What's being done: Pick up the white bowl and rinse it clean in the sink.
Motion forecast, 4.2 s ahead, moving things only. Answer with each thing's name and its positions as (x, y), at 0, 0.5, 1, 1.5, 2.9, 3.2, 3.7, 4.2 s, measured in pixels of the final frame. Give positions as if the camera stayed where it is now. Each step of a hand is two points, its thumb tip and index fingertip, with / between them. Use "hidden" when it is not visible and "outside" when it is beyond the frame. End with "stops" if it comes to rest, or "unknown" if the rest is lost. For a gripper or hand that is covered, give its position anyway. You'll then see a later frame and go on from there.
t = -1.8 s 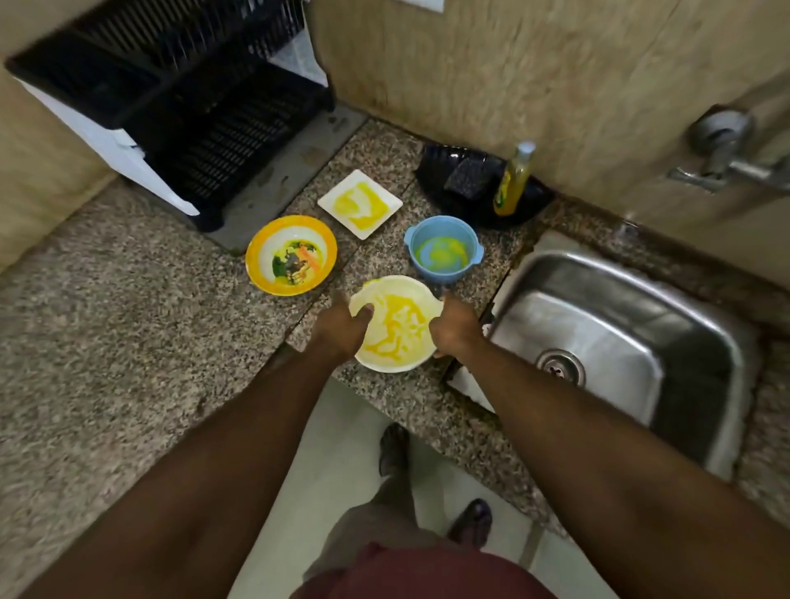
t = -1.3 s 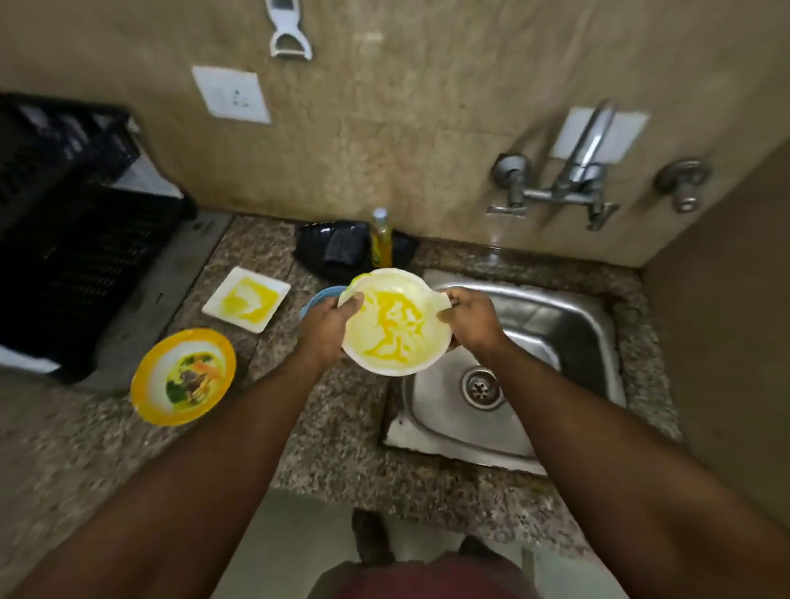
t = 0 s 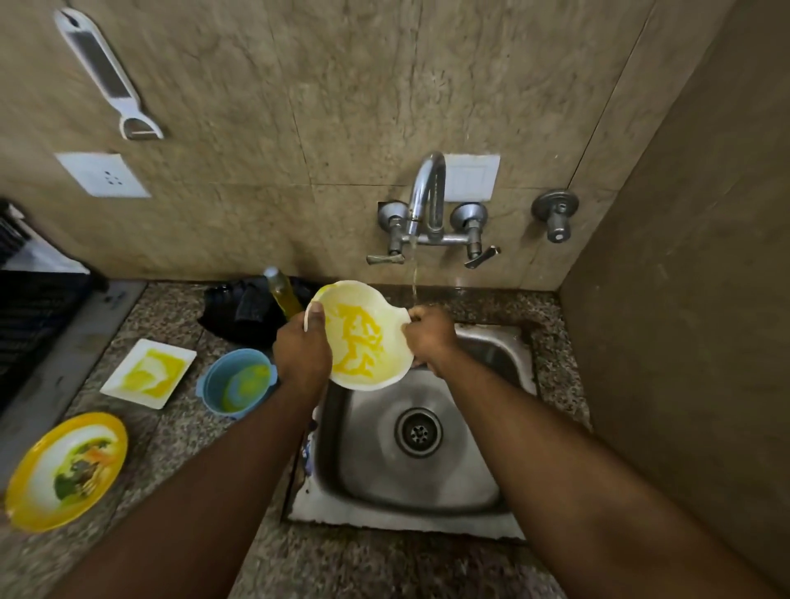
white scalloped bowl: (359, 335) (366, 321) (361, 313) (367, 308) (374, 329) (380, 324) (386, 318) (361, 324)
left hand: (313, 298)/(324, 318) (323, 284)/(324, 298) (318, 280)/(318, 292) (325, 278)/(324, 286) (327, 297)/(332, 317) (331, 303)/(331, 313) (347, 305)/(342, 321) (322, 280)/(313, 315)
right hand: (403, 330)/(395, 327) (402, 296)/(413, 317) (393, 292)/(402, 310) (404, 312)/(400, 306) (417, 324)/(413, 304) (414, 334)/(419, 325) (417, 328)/(423, 331) (402, 341)/(398, 332)

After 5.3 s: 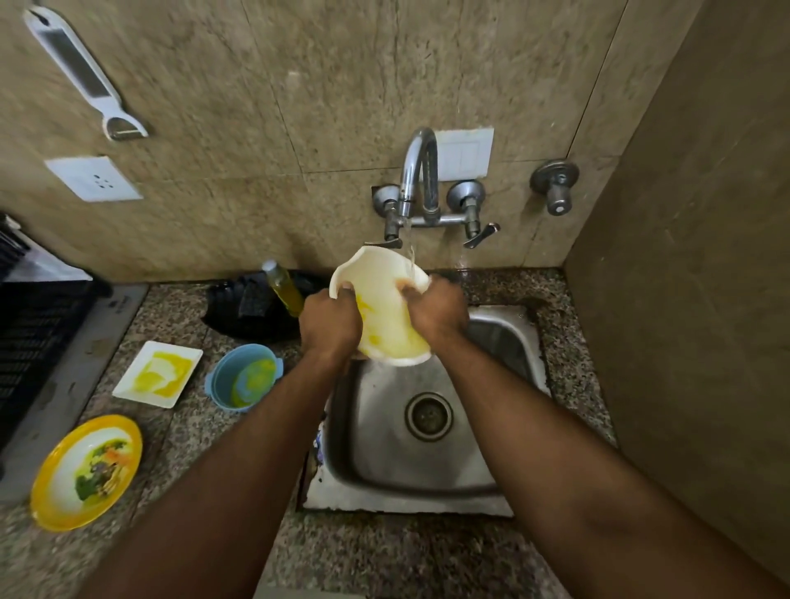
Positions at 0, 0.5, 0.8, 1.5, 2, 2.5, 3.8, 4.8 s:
white scalloped bowl: (383, 306) (381, 322) (388, 335) (374, 319) (373, 309) (373, 305) (380, 315) (360, 311)
left hand: (343, 278)/(347, 298) (349, 300)/(347, 311) (357, 332)/(366, 329) (337, 315)/(334, 310) (341, 315)/(334, 307) (346, 322)/(337, 307) (341, 246)/(364, 274) (328, 307)/(333, 302)
right hand: (402, 281)/(426, 292) (414, 319)/(398, 273) (402, 349)/(389, 316) (406, 338)/(414, 335) (404, 299)/(410, 296) (403, 306)/(408, 322) (401, 297)/(401, 298) (402, 320)/(395, 312)

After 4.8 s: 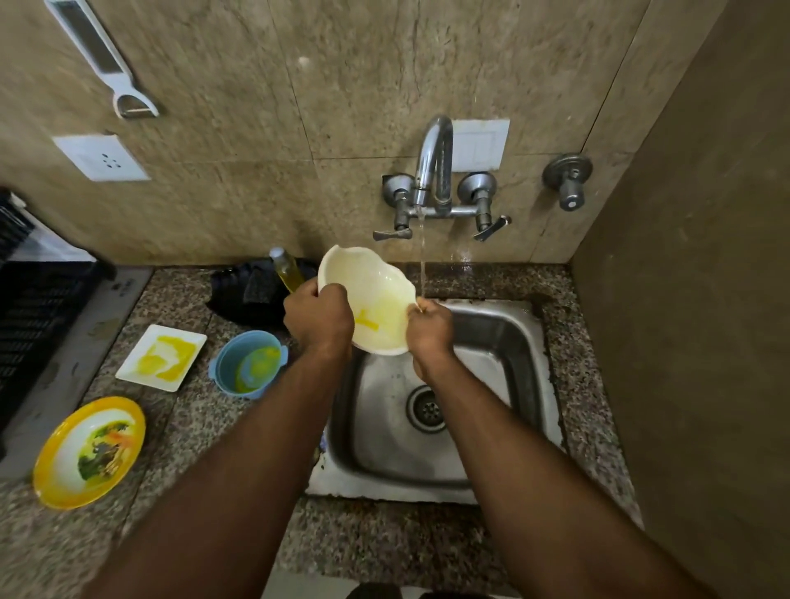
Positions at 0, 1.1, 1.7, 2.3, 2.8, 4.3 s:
white scalloped bowl: (368, 300) (369, 291) (371, 287) (374, 308) (385, 308) (392, 320)
left hand: (338, 295)/(342, 290) (350, 314)/(329, 306) (380, 295)/(348, 292) (340, 332)/(330, 317) (356, 332)/(343, 313) (370, 343)/(355, 324)
right hand: (409, 311)/(402, 303) (427, 269)/(420, 286) (411, 276)/(414, 292) (421, 304)/(426, 273) (380, 336)/(404, 300) (401, 360)/(410, 379)

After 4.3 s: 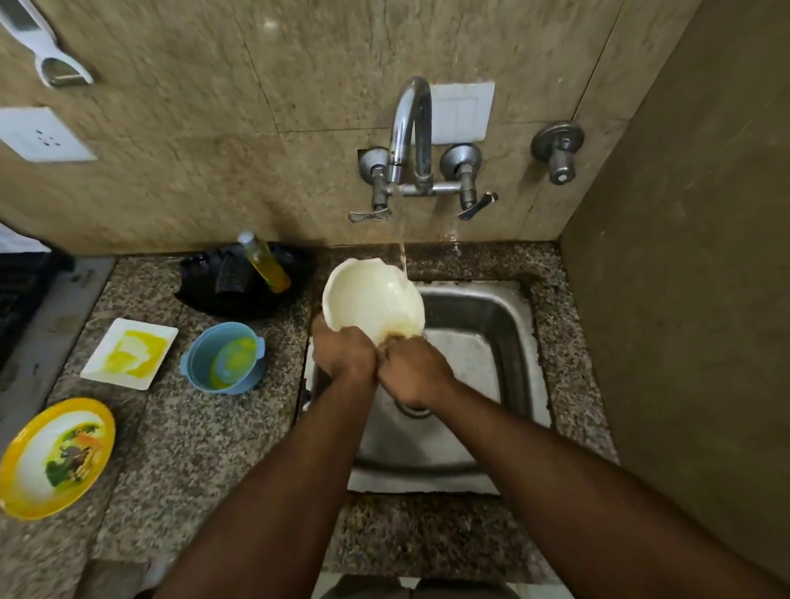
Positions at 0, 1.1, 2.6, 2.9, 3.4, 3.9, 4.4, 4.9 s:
white scalloped bowl: (373, 308) (406, 317) (409, 295) (398, 308) (382, 289) (400, 287) (379, 276) (361, 296)
left hand: (350, 334)/(333, 312) (410, 348)/(372, 300) (419, 333)/(408, 320) (424, 373)/(428, 332) (403, 346)/(371, 314) (406, 360)/(429, 320) (414, 342)/(410, 280) (388, 333)/(390, 326)
right hand: (383, 350)/(394, 369) (432, 302)/(431, 311) (445, 271)/(443, 274) (431, 279)/(427, 285) (418, 265)/(415, 267) (439, 262)/(436, 268) (414, 272)/(408, 275) (381, 301)/(389, 303)

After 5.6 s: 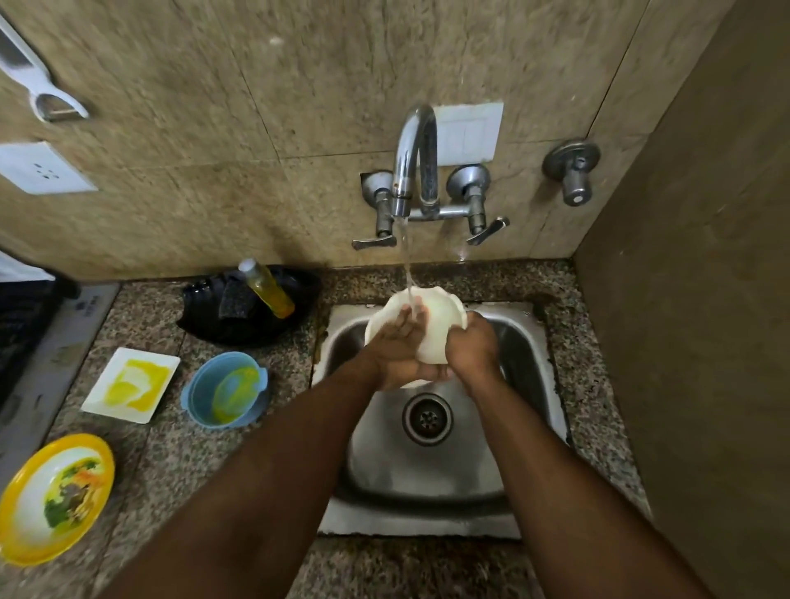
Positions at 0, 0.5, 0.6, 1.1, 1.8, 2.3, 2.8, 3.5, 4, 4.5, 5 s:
white scalloped bowl: (418, 333) (429, 332) (428, 337) (406, 318) (400, 306) (415, 341) (419, 341) (405, 345) (401, 332) stops
left hand: (452, 376)/(429, 307) (390, 326)/(376, 293) (402, 306)/(388, 309) (372, 305)/(368, 301) (364, 308)/(354, 288) (400, 333)/(402, 348) (408, 304)/(419, 313) (388, 309)/(401, 303) (370, 274)/(384, 303) (364, 288)/(388, 326) (374, 289)/(376, 339)
right hand: (455, 328)/(454, 322) (462, 322)/(463, 308) (462, 327)/(460, 317) (403, 329)/(437, 329) (451, 304)/(431, 344) (447, 337)/(445, 293) (408, 371)/(415, 322) (398, 269)/(400, 288) (414, 266)/(407, 268) (412, 273)/(402, 282) (419, 267)/(415, 288)

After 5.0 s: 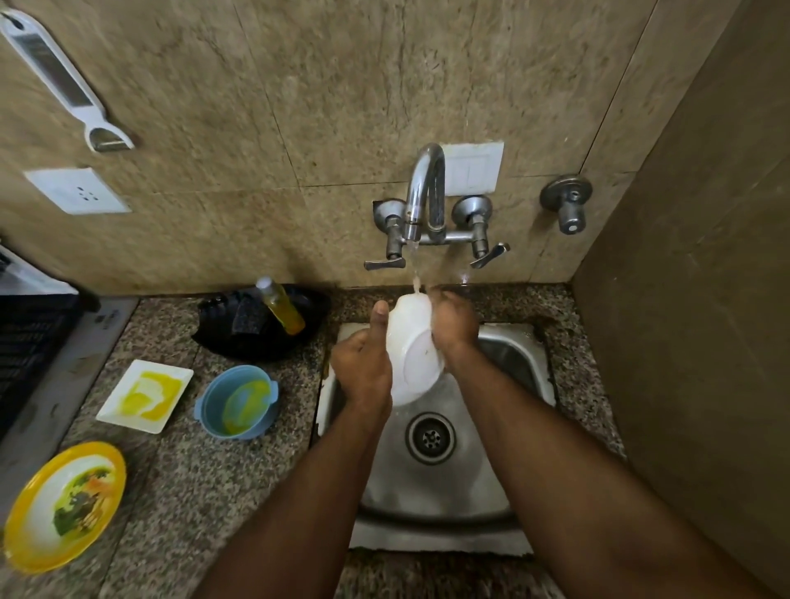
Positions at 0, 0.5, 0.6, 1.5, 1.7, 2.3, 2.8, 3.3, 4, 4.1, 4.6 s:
left hand: (386, 306)/(387, 352) (381, 279)/(380, 326) (371, 278)/(378, 325) (369, 286)/(378, 333) (362, 283)/(372, 321) (342, 327)/(353, 331) (372, 281)/(378, 311) (362, 284)/(372, 317) (361, 304)/(363, 331) (354, 308)/(361, 328) (369, 294)/(376, 322)
right hand: (427, 287)/(422, 307) (414, 262)/(410, 285) (384, 270)/(402, 277) (411, 282)/(416, 302) (386, 286)/(411, 294) (394, 299)/(430, 327) (392, 301)/(415, 279) (387, 295)/(414, 290) (393, 288)/(423, 300) (405, 279)/(417, 299) (417, 275)/(421, 297)

